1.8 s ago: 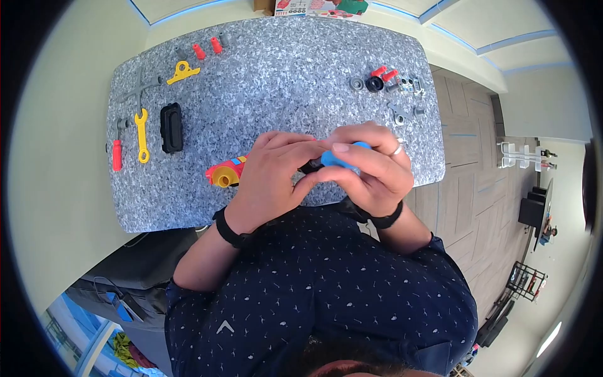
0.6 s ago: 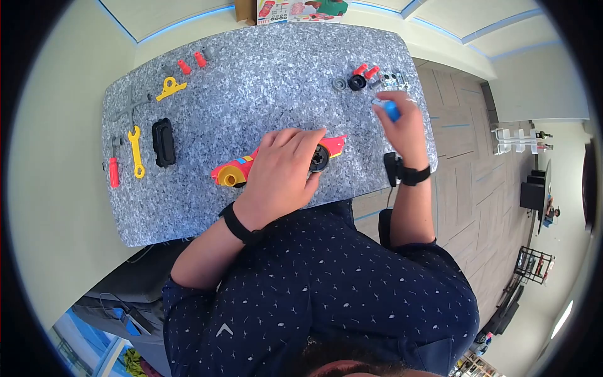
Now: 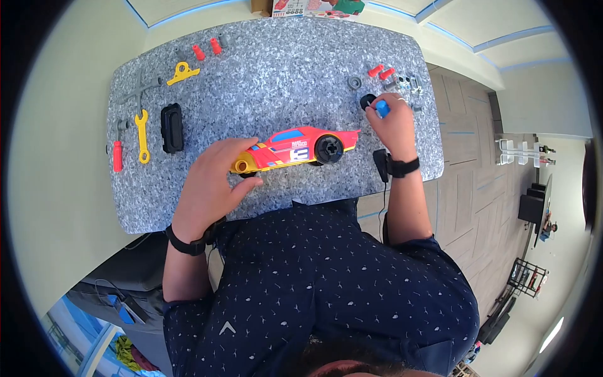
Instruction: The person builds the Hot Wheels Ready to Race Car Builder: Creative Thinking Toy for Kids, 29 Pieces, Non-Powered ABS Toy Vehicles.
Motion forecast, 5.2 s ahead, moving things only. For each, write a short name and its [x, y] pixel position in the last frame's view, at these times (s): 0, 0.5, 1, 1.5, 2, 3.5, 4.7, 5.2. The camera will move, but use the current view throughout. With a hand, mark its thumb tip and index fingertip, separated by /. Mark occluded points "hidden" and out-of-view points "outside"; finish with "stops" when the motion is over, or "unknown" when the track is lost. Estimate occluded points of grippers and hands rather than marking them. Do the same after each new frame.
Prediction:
red and yellow toy race car: [292, 151] [316, 149] [308, 153] [312, 149] [311, 148] [314, 149] [310, 152] [309, 151]
blue-handled toy screwdriver: [382, 108] [286, 177] [370, 144] [432, 122] [398, 113] [288, 174] [399, 111] [392, 137]
black toy wheel: [368, 102] [258, 169] [267, 172] [269, 170] [270, 169] [255, 175] [269, 174] [266, 175]
gray hubcap ring: [354, 83] [354, 83] [354, 83] [354, 83] [354, 83] [263, 175] [270, 173] [270, 176]
gray plastic screw: [389, 86] [389, 86] [389, 86] [389, 86] [389, 86] [389, 86] [389, 86] [361, 132]
left hand: [258, 183]/[254, 141] [284, 177]/[273, 149] [290, 185]/[281, 147] [275, 189]/[280, 146] [278, 178]/[280, 145] [283, 188]/[275, 153] [280, 189]/[281, 148] [283, 194]/[281, 150]
right hand: [370, 110]/[375, 103] [281, 182]/[265, 159] [339, 144]/[346, 118] [422, 122]/[426, 110] [384, 112]/[390, 101] [269, 183]/[269, 166] [387, 109]/[393, 91] [359, 137]/[352, 121]

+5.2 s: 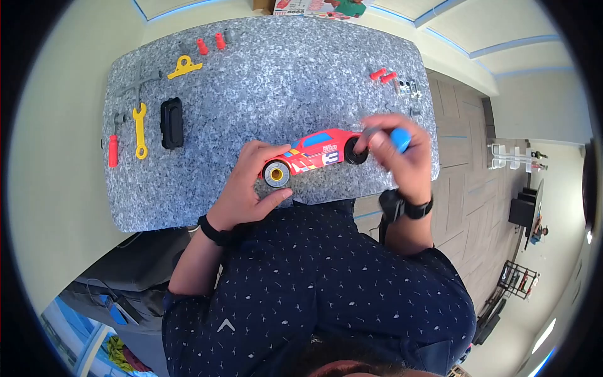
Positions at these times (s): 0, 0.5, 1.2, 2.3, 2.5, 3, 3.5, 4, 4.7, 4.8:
red and yellow toy race car: [316, 151] [303, 158] [327, 149] [328, 148] [324, 149] [331, 149] [327, 146] [326, 147] [323, 156] [322, 154]
blue-handled toy screwdriver: [399, 140] [330, 175] [323, 191] [294, 185] [288, 191] [297, 183] [301, 180] [293, 205] [423, 133] [412, 142]
gray plastic screw: [369, 134] [281, 176] hidden hidden hidden hidden hidden hidden [283, 180] [281, 180]
left hand: [287, 193]/[287, 149] [289, 197]/[285, 152] [292, 194]/[287, 162] [278, 189]/[283, 164] [276, 190]/[281, 166] [285, 190]/[290, 167] [288, 192]/[293, 167] [288, 192]/[295, 162] [295, 192]/[300, 157] [293, 191]/[297, 152]
right hand: [368, 139]/[362, 123] [326, 180]/[288, 161] [354, 200]/[298, 193] [288, 229]/[270, 197] [283, 221]/[262, 212] [284, 212]/[265, 199] [290, 217]/[277, 195] [289, 218]/[277, 200] [445, 117]/[438, 92] [412, 110]/[402, 101]

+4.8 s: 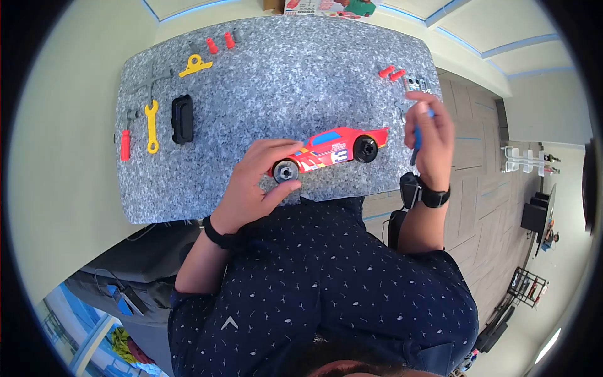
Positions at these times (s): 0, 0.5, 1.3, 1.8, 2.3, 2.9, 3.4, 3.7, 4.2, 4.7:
red and yellow toy race car: [326, 149] [326, 142] [327, 139] [322, 140] [323, 136] [321, 137] [313, 139] [317, 140] [318, 133] [311, 142]
blue-handled toy screwdriver: [418, 138] [398, 145] [420, 103] [409, 91] [377, 127] [429, 100] [428, 80] [441, 95] [338, 153] [384, 136]
gray hubcap ring: [285, 172] [293, 183] hidden hidden hidden hidden hidden hidden hidden hidden
gray plastic screw: [285, 173] [294, 186] hidden hidden hidden hidden hidden hidden hidden hidden
chrome engine piece with two holes: [412, 85] [412, 85] [412, 85] [403, 88] [366, 125] [357, 130] [357, 130] [357, 130] [357, 130] [348, 133]
ribbed chrome engine cover: [423, 86] [423, 86] [423, 86] [423, 86] [423, 86] [423, 86] [425, 80] [418, 95] [305, 147] [277, 148]
left hand: [298, 186]/[301, 147] [266, 170]/[291, 156] [262, 164]/[274, 158] [251, 167]/[257, 161] [326, 180]/[345, 150] [321, 179]/[342, 150] [314, 180]/[333, 152] [318, 175]/[331, 140] [302, 167]/[302, 131] [271, 169]/[273, 127]
right hand: [418, 105]/[407, 96] [385, 125]/[375, 124] [411, 100]/[417, 90] [400, 96]/[409, 87] [355, 127]/[367, 122] [406, 91]/[420, 96] [421, 84]/[430, 79] [418, 88]/[420, 86] [308, 156]/[318, 148] [359, 133]/[364, 122]

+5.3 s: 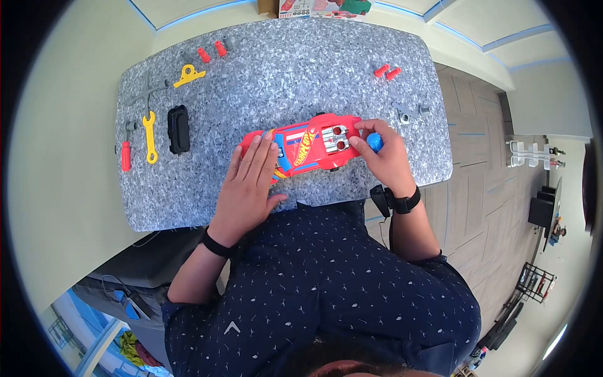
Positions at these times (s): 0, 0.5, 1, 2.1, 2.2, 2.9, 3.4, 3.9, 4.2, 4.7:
red and yellow toy race car: [303, 147] [290, 149] [286, 150] stops
blue-handled toy screwdriver: [374, 142] [439, 111] [396, 84] [348, 113] [343, 116] [334, 116] [334, 121] [331, 125] [417, 91] [382, 81]
chrome engine piece with two holes: [335, 139] [319, 142] [317, 143] [318, 140] [317, 140] [319, 142] [324, 149] [327, 148] [322, 145] [321, 146]
ribbed chrome engine cover: [259, 157] [252, 157] [251, 158] [246, 154] stops
red plastic screw: [393, 74] [393, 74] [392, 75] [322, 135] [320, 133] hidden hidden hidden [322, 135] hidden
left hand: [283, 199]/[273, 144] [254, 182]/[248, 139] [254, 183]/[248, 139] [332, 149]/[324, 117] [326, 143]/[321, 116] [318, 139]/[325, 115] [318, 138]/[325, 118] [318, 143]/[323, 128] [326, 153]/[337, 117] [327, 158]/[340, 116]
right hand: [352, 139]/[358, 128] [422, 104]/[434, 99] [388, 85]/[392, 70] [376, 94]/[336, 96] [365, 101]/[326, 96] [326, 129]/[321, 96] [318, 140]/[314, 99] [326, 134]/[316, 110] [409, 79]/[408, 62] [378, 82]/[376, 67]

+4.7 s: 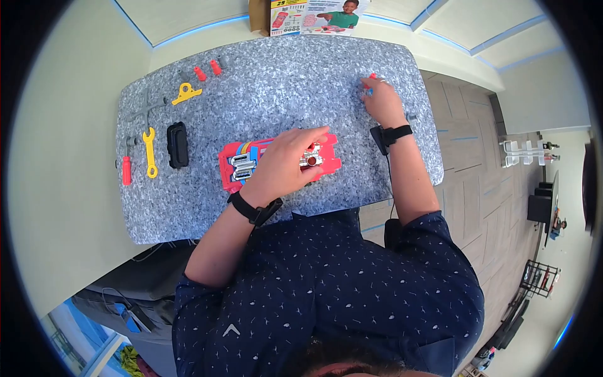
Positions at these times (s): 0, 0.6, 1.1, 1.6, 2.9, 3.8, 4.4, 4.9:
red and yellow toy race car: [278, 160] [278, 162] [279, 163] [277, 162] [274, 160] [280, 162] [285, 157] [236, 138]
blue-handled toy screwdriver: [369, 92] [332, 154] [331, 145] [324, 150] [331, 149] [397, 130] [392, 124] [382, 120]
red plastic screw: [371, 78] [312, 160] [316, 161] hidden hidden [314, 160] [309, 156] hidden
chrome exhaust piece with ring: [393, 126] [393, 126] [393, 126] [393, 126] [393, 126] [388, 121] [386, 119] [379, 118]
left hand: [318, 168]/[328, 128] [324, 178]/[327, 118] [323, 177]/[319, 140] [320, 164]/[318, 153] [319, 166]/[326, 157] [321, 168]/[327, 145] [270, 179]/[275, 132] [228, 162]/[226, 134]
right hand: [365, 94]/[363, 80] [315, 157]/[310, 163] [348, 132]/[316, 137] [324, 159]/[315, 137] [320, 162]/[333, 136] [378, 120]/[377, 107] [389, 129]/[387, 112] [383, 123]/[382, 114]

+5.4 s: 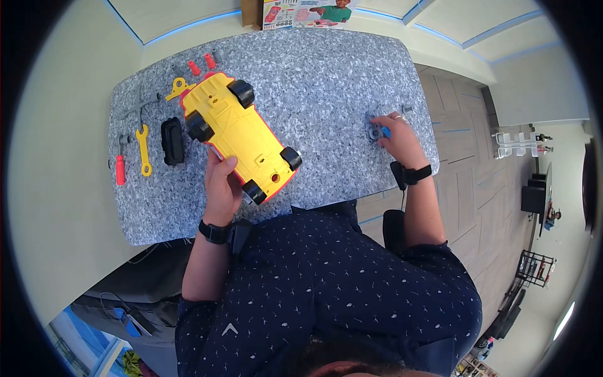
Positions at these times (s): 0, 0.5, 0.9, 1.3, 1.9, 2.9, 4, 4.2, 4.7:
red and yellow toy race car: [241, 136] [244, 134] [232, 133] [232, 135] [225, 127] [218, 127] [215, 128] [207, 129] [196, 125]
blue-handled toy screwdriver: [385, 133] [359, 137] [310, 159] [312, 161] [303, 160] [406, 112] [309, 154] [313, 157] [293, 153]
chrome exhaust piece with ring: [375, 132] [346, 141] [290, 163] [291, 157] [272, 163] [261, 160] [260, 160] [257, 154] [250, 148]
gray plastic screw: [407, 108] [407, 108] [407, 108] [407, 108] [407, 108] [400, 107] [262, 161] [258, 154] [247, 149]
left hand: [230, 157]/[229, 131] [244, 155]/[227, 127] [231, 152]/[225, 130] [231, 150]/[226, 130] [262, 170]/[237, 134] [259, 167]/[227, 132] [247, 163]/[216, 133] [245, 159]/[206, 134] [239, 155]/[198, 135]
right hand: [377, 143]/[377, 124] [341, 146]/[345, 133] [284, 172]/[296, 148] [283, 167]/[296, 135] [272, 171]/[281, 154] [392, 110]/[409, 98] [289, 162]/[294, 140] [306, 168]/[315, 139] [292, 170]/[289, 160]

